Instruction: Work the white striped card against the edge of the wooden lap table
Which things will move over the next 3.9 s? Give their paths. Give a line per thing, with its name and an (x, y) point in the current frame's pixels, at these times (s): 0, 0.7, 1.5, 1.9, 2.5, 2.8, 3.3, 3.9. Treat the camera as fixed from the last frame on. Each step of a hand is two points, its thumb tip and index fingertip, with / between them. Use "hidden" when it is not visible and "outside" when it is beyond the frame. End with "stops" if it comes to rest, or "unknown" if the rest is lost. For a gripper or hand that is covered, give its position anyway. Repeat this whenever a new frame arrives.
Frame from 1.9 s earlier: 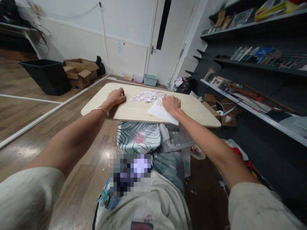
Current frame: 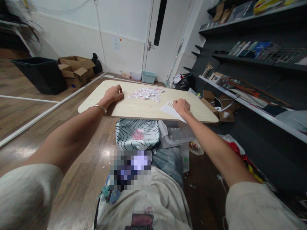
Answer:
white striped card: (172, 111) (170, 109) (167, 107) (159, 105) (149, 109) (148, 110) (154, 113) (176, 112)
right hand: (176, 101)/(176, 104) (176, 100)/(176, 102) (173, 99)/(173, 101) (165, 96)/(165, 98) (151, 97)/(151, 100) (149, 98)/(150, 101) (153, 99)/(154, 104) (178, 102)/(178, 105)

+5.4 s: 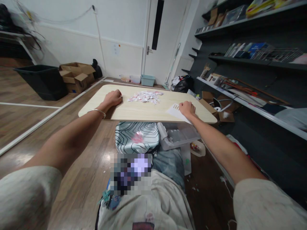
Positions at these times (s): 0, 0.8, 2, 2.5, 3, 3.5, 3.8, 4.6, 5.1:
white striped card: (178, 112) (163, 107) (175, 113) (184, 114) stops
left hand: (121, 101)/(121, 96) (120, 100)/(121, 96) (121, 100)/(121, 96) (122, 100)/(121, 95) (122, 100)/(121, 97) (122, 90)/(121, 95) (121, 91)/(120, 95) (122, 93)/(120, 95) (121, 95)/(120, 95)
right hand: (181, 103)/(182, 106) (168, 98)/(168, 101) (179, 103)/(180, 106) (189, 104)/(190, 107) stops

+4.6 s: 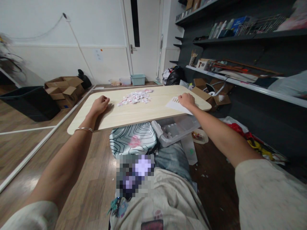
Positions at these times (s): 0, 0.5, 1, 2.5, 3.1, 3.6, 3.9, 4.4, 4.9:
left hand: (110, 99)/(110, 101) (110, 102)/(109, 101) (111, 102)/(109, 101) (111, 107)/(109, 102) (109, 106)/(109, 102) (107, 102)/(109, 102) (108, 102)/(108, 102) (107, 102)/(108, 101) (110, 103)/(109, 100)

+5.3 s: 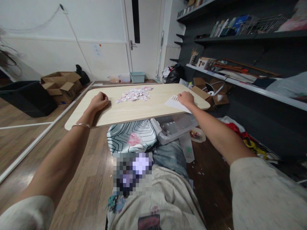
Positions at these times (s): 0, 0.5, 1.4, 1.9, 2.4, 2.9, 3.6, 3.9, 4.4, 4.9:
white striped card: (177, 103) (177, 104) (163, 98) (165, 102) (165, 102) (162, 103) (147, 107) (144, 109) (143, 111) (165, 103)
right hand: (180, 94)/(181, 96) (180, 94)/(181, 96) (166, 89)/(167, 91) (165, 92)/(166, 94) (167, 92)/(168, 94) (165, 93)/(166, 96) (146, 95)/(148, 98) (144, 96)/(146, 99) (142, 96)/(144, 100) (168, 92)/(168, 95)

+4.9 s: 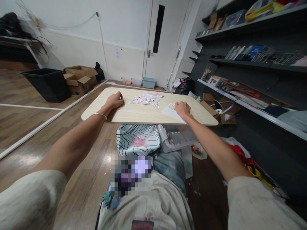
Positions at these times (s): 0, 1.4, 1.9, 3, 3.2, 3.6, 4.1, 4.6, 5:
white striped card: (173, 112) (159, 112) (155, 115) (189, 120) (191, 121) (191, 120) (190, 119) (187, 118) (185, 116)
right hand: (178, 103)/(177, 106) (163, 101)/(163, 103) (157, 104)/(158, 107) (191, 109)/(192, 113) (196, 111)/(196, 114) (194, 111)/(195, 113) (194, 110)/(195, 113) (192, 109)/(193, 111) (190, 107)/(190, 110)

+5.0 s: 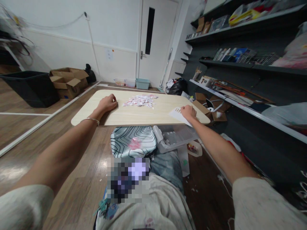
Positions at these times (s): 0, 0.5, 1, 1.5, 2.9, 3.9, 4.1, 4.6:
white striped card: (179, 116) (170, 110) (166, 110) (172, 115) (182, 117) (178, 116) (177, 115) (174, 115)
right hand: (183, 107)/(184, 109) (174, 102)/(174, 105) (168, 102)/(169, 104) (172, 104)/(171, 109) (181, 107)/(182, 111) (177, 106)/(179, 110) (177, 105)/(177, 109) (175, 105)/(175, 109)

